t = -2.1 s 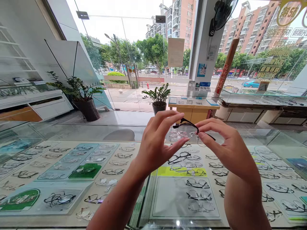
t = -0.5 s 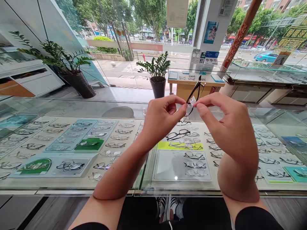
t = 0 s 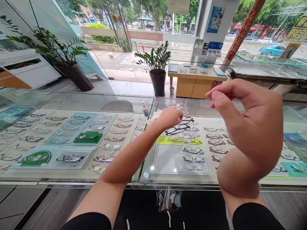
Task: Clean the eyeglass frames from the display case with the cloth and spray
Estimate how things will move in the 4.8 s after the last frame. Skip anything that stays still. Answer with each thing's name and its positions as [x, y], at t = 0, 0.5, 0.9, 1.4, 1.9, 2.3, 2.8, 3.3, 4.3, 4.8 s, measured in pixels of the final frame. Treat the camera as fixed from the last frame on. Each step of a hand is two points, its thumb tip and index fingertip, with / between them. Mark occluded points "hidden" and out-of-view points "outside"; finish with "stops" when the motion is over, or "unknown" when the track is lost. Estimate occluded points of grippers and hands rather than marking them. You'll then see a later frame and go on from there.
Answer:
black and gold browline eyeglasses: hidden hidden hidden hidden hidden hidden [181, 112] [193, 91] [203, 96] [198, 88]
left hand: [179, 120]/[179, 121] [178, 120]/[178, 122] [179, 124]/[177, 124] [177, 131]/[178, 131] [178, 122]/[179, 123] [178, 120]/[178, 122] [178, 117]/[179, 119] [185, 102]/[196, 90] [196, 107]/[196, 107] [188, 98]/[190, 101]
right hand: [215, 93]/[209, 103] [214, 95]/[207, 104] [213, 96]/[206, 104] [213, 96]/[205, 106] [212, 96]/[207, 106] [212, 97]/[208, 108] [211, 97]/[206, 108] [198, 97]/[201, 109] [201, 99]/[208, 117] [199, 100]/[200, 115]

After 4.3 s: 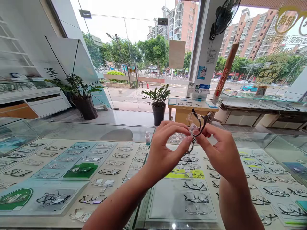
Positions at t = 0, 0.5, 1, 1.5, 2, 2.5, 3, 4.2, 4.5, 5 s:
black and gold browline eyeglasses: [194, 130] [191, 125] [186, 122] [183, 120] [184, 119] [191, 126] [190, 125] [177, 118] [180, 119] [169, 116]
left hand: [191, 137]/[191, 137] [185, 132]/[187, 133] [180, 129]/[184, 130] [178, 126]/[180, 129] [180, 127]/[181, 130] [189, 134]/[188, 137] [188, 133]/[187, 136] [176, 124]/[175, 125] [179, 125]/[178, 127] [172, 119]/[171, 122]
right hand: [193, 132]/[200, 144] [192, 133]/[195, 143] [199, 128]/[196, 131] [215, 123]/[227, 103] [202, 126]/[203, 118] [196, 128]/[197, 118] [200, 127]/[198, 112] [188, 132]/[189, 122] [184, 135]/[186, 123] [180, 140]/[179, 141]

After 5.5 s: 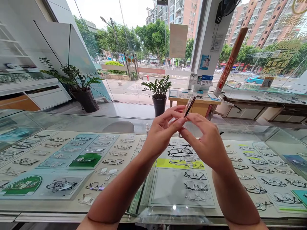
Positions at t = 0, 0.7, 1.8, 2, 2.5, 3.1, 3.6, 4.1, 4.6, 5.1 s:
black and gold browline eyeglasses: [187, 113] [200, 109] [203, 108] [203, 107] [203, 109] [193, 119] [184, 124] [183, 124] [191, 114] [195, 112]
small white spray bottle: hidden [150, 131] [161, 107] [161, 113] [171, 114] [163, 120] [168, 117] [172, 118] [181, 125] [152, 109]
left hand: [186, 119]/[184, 122] [158, 127]/[153, 117] [157, 98]/[159, 98] [156, 95]/[162, 101] [174, 118]/[173, 102] [145, 95]/[164, 126] [167, 106]/[171, 124] [172, 107]/[173, 124] [183, 116]/[174, 132] [157, 110]/[156, 111]
right hand: [180, 128]/[177, 120] [192, 125]/[187, 120] [196, 123]/[190, 117] [195, 122]/[190, 117] [196, 121]/[191, 116] [191, 124]/[182, 125] [181, 125]/[176, 133] [181, 127]/[175, 135] [192, 113]/[184, 118] [195, 112]/[186, 116]

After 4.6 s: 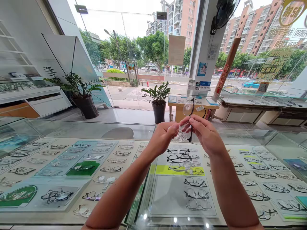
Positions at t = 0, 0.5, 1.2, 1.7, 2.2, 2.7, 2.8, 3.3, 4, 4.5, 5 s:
black and gold browline eyeglasses: [188, 120] [191, 118] [190, 118] [201, 115] [206, 130] [203, 128] [203, 129] [202, 151] [192, 162] [184, 165] [180, 170]
small white spray bottle: [178, 130] [151, 116] [138, 129] [139, 131] stops
beige cleaning cloth: [156, 145] [156, 145] [156, 145] [158, 144] [158, 145] [151, 153] [149, 154] [139, 199] [169, 204] [173, 180] [170, 178]
left hand: [180, 122]/[172, 138] [157, 116]/[155, 117] [143, 129]/[139, 127] [159, 133]/[158, 132] [162, 135]/[155, 140] [157, 147]/[152, 146] [155, 144]/[150, 145] [155, 143]/[159, 144] [169, 153]/[175, 156] [177, 161]/[178, 166] [177, 164]/[179, 166]
right hand: [189, 119]/[181, 123] [191, 118]/[184, 122] [189, 118]/[182, 123] [202, 115]/[198, 116] [208, 129]/[209, 128] [206, 128]/[206, 128] [206, 130]/[206, 131] [206, 153]/[203, 157] [193, 167]/[186, 170] [184, 170]/[177, 175] [179, 175]/[175, 183]

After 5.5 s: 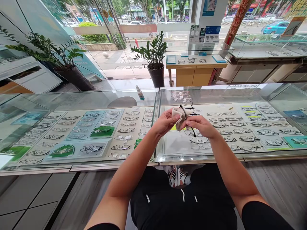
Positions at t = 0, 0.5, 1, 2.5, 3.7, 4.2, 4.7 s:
black and gold browline eyeglasses: [186, 119] [185, 121] [186, 119] [185, 120] [198, 111] [194, 111] [194, 111]
beige cleaning cloth: [179, 119] [179, 120] [179, 120] [179, 122] [184, 125] stops
left hand: [181, 116]/[181, 115] [183, 118]/[182, 119] [180, 116]/[183, 117] [178, 113]/[181, 119] [185, 118]/[191, 121] [187, 120]/[193, 124] [188, 118]/[188, 124]
right hand: [185, 122]/[182, 129] [184, 124]/[180, 131] [186, 122]/[183, 130] [184, 124]/[182, 131] [199, 111]/[192, 117] [194, 113]/[188, 118] [194, 113]/[187, 117]

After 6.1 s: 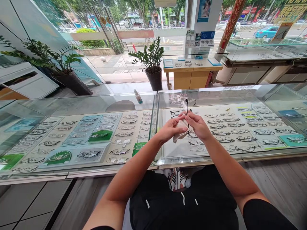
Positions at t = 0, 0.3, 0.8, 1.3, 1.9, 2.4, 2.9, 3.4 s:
black and gold browline eyeglasses: [186, 115] [185, 113] [188, 99] [184, 102] [186, 102] stops
beige cleaning cloth: [181, 130] [179, 128] [178, 112] [177, 115] [181, 115] [183, 116] stops
left hand: [188, 129]/[190, 120] [187, 125]/[188, 115] [186, 109]/[185, 104] [184, 110]/[184, 106] [185, 112]/[187, 108] [188, 114]/[188, 110] [188, 113]/[189, 111] [186, 110]/[188, 111]
right hand: [186, 117]/[179, 121] [185, 116]/[178, 119] [185, 104]/[178, 105] [183, 106]/[181, 106] [185, 104]/[183, 107] [185, 105]/[184, 109] [187, 104]/[186, 109] [187, 102]/[185, 108]

